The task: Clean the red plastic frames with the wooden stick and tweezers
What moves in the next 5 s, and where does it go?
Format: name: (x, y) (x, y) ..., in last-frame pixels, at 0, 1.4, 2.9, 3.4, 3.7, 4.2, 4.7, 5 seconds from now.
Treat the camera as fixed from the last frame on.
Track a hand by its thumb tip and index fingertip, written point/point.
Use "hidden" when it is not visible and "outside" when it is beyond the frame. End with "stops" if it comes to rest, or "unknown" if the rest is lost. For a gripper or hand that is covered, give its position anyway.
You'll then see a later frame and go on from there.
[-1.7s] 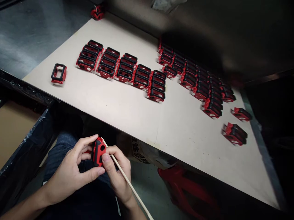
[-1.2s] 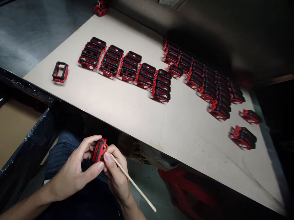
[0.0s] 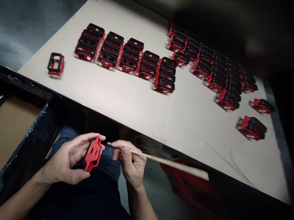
red and black plastic frame: (93, 154) (99, 155) (100, 162) (103, 166) (103, 168) stops
wooden stick: (157, 159) (93, 134) (96, 140) (104, 142) (106, 144) stops
metal tweezers: hidden (120, 156) (116, 173) (125, 158) (123, 160) (121, 169) (120, 171) (118, 171)
left hand: (91, 177)/(98, 135) (100, 170)/(102, 136) (102, 174)/(104, 143) (102, 172)/(108, 147) (103, 175)/(109, 151) (104, 174)/(110, 156) (103, 173)/(110, 158) (101, 170)/(109, 157)
right hand: (123, 146)/(109, 146) (120, 172)/(116, 153) (108, 172)/(108, 165) (122, 163)/(126, 155) (118, 162)/(120, 154) (119, 168)/(122, 161) (116, 170)/(119, 163) (116, 169)/(118, 161)

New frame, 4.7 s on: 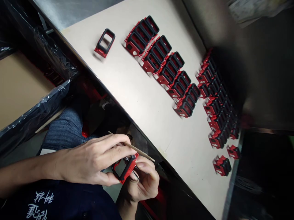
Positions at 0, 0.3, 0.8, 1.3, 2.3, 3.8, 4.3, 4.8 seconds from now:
left hand: (123, 171)/(135, 159) (121, 167)/(135, 159) (120, 168)/(134, 160) (121, 170)/(134, 162) (120, 168)/(133, 160) (119, 165)/(135, 160) (118, 166)/(136, 161) (116, 164)/(134, 161)

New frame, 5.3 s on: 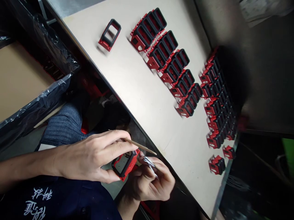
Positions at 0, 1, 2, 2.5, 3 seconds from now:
red and black plastic frame: (125, 164) (128, 168) (127, 166) (131, 170) (132, 171)
wooden stick: (133, 142) (136, 149) (135, 147) (138, 149) (141, 151)
metal tweezers: (150, 165) (133, 179) (133, 176) hidden hidden
left hand: (120, 165)/(137, 154) (124, 166)/(137, 157) (124, 164)/(137, 159) (125, 166)/(142, 158) (126, 168)/(145, 161)
right hand: (149, 165)/(154, 163) (128, 171)/(138, 166) (132, 171)/(134, 162) (139, 151)/(129, 155) (128, 159)/(117, 150)

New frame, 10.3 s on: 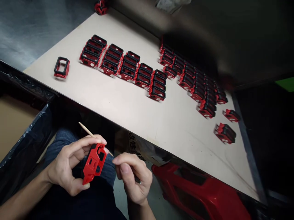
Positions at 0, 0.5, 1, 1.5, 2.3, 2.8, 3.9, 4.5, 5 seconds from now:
red and black plastic frame: (94, 163) (93, 152) (66, 66) (68, 68) stops
red and black plastic frame: (108, 68) (108, 68) (108, 68) (108, 68) (121, 110) (120, 124) (118, 133) (116, 142) (111, 136)
wooden stick: (96, 139) (121, 135) (161, 139) (212, 153) (210, 152) (165, 155) (156, 157) (157, 164) (221, 170)
left hand: (91, 191)/(100, 142) (91, 176)/(98, 132) (76, 77)/(77, 59) (99, 54)/(96, 58) (144, 101)/(118, 116) (133, 116)/(117, 129) (126, 116)/(125, 124) (122, 171)/(132, 126) (121, 153)/(122, 119)
right hand: (121, 160)/(109, 162) (115, 147)/(108, 152) (156, 150)/(136, 158) (165, 128)/(155, 127) (166, 129)/(159, 126) (142, 126)/(136, 134) (138, 132)/(131, 133) (139, 143)/(136, 133) (164, 153)/(139, 149)

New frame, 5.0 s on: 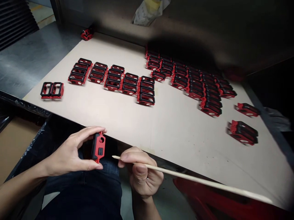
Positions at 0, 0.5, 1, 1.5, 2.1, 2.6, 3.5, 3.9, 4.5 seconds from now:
red and black plastic frame: (99, 147) (98, 147) (98, 150) (91, 156) (88, 162) (83, 163) (72, 162) (79, 164) (91, 177)
wooden stick: (188, 177) (123, 133) (117, 135) (107, 143) (104, 144) (88, 169) (74, 141) (69, 142) (84, 152)
metal tweezers: hidden hidden hidden hidden hidden hidden (116, 155) (117, 171) (103, 190)
left hand: (104, 165)/(106, 129) (103, 162)/(104, 131) (102, 168)/(103, 133) (98, 151)/(99, 142) (94, 141)/(96, 155) (81, 152)/(95, 163) (76, 193)/(75, 138) (84, 176)/(77, 139) (89, 177)/(105, 152)
right hand: (136, 161)/(117, 159) (110, 146)/(104, 155) (101, 149)/(102, 162) (92, 160)/(95, 172) (88, 162)/(92, 175) (85, 174)/(83, 184) (111, 156)/(108, 135) (116, 188)/(112, 160) (102, 196)/(101, 177)

